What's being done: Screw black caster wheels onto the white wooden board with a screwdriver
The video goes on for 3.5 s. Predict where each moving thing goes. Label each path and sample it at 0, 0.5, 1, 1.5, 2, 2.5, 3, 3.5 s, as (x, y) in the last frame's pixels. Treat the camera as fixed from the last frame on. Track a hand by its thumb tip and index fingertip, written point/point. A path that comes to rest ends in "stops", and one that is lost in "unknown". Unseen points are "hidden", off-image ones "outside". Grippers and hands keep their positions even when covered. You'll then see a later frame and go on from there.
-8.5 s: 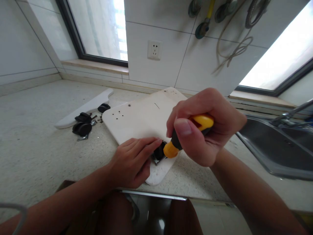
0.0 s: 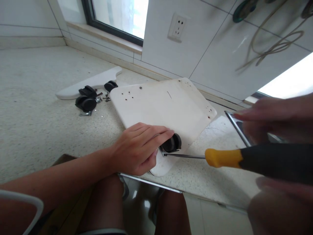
yellow and black screwdriver: hidden hidden (242, 148) (270, 165) (296, 165) hidden (117, 60) (123, 62)
small dark screw: hidden hidden (164, 159) (166, 166) (165, 162) (94, 65) (89, 88) hidden

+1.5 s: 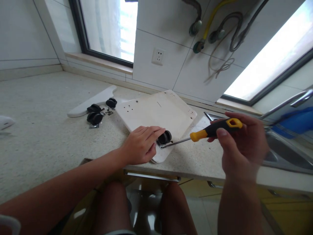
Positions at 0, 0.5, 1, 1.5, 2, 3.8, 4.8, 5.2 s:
yellow and black screwdriver: (208, 132) (217, 129) (172, 72) (122, 86) (127, 87) (211, 123) (197, 129) (194, 129)
white wooden board: (156, 119) (156, 119) (156, 119) (156, 119) (156, 119) (179, 126) (169, 129) (168, 129)
black caster wheel: (164, 138) (164, 137) (167, 137) (168, 138) (169, 137) (196, 151) stops
small dark screw: (163, 147) (162, 146) (119, 95) (103, 106) hidden hidden hidden hidden
left hand: (154, 143)/(165, 130) (154, 143)/(165, 129) (155, 144)/(164, 129) (157, 144)/(163, 131) (157, 144)/(164, 130) (144, 107)/(142, 108) (145, 120)/(142, 115) (135, 116)/(139, 115)
right hand: (215, 128)/(229, 112) (227, 125)/(244, 110) (182, 68)/(194, 54) (122, 80)/(127, 74) (128, 81)/(135, 77) (210, 135)/(207, 134) (200, 132)/(200, 130) (196, 134)/(196, 130)

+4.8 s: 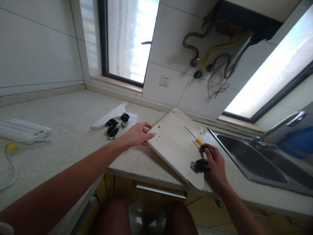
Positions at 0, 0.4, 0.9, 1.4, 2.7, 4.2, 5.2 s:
yellow and black screwdriver: (201, 144) (199, 145) (200, 145) (199, 145) (202, 147) (201, 129) (194, 133)
white wooden board: (176, 144) (175, 143) (177, 142) (179, 143) (176, 137) (189, 124) (189, 124)
black caster wheel: (202, 166) (202, 166) (202, 166) (202, 166) (202, 166) (165, 149) (164, 149)
left hand: (156, 135)/(153, 130) (146, 131)/(149, 130) (142, 138)/(150, 133) (129, 126)/(128, 121) (140, 138)/(155, 136) (172, 151)/(173, 146) (174, 149)/(171, 148)
right hand: (204, 147)/(204, 146) (200, 149)/(201, 146) (201, 149)/(202, 146) (201, 149)/(201, 145) (210, 148)/(207, 145) (200, 123)/(202, 126) (194, 125)/(192, 128)

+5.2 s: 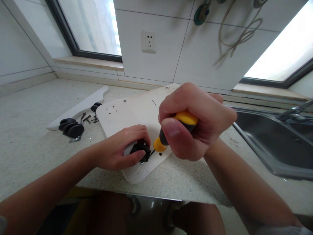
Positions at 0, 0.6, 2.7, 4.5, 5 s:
yellow and black screwdriver: (164, 137) (174, 129) (175, 138) hidden hidden
right hand: (161, 117)/(164, 124) (156, 135)/(161, 130) (157, 120)/(165, 101) unknown

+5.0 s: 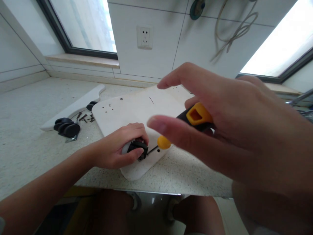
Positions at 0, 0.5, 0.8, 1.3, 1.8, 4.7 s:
yellow and black screwdriver: hidden (172, 133) (173, 130) (181, 136) (187, 143) (247, 83)
black caster wheel: (138, 148) (138, 148) (138, 148) (138, 148) (138, 154) (141, 159)
left hand: (146, 151)/(146, 147) (146, 151)/(146, 148) (146, 152)/(146, 147) (146, 151)/(145, 148) (146, 163)/(152, 152) (105, 101)/(111, 100)

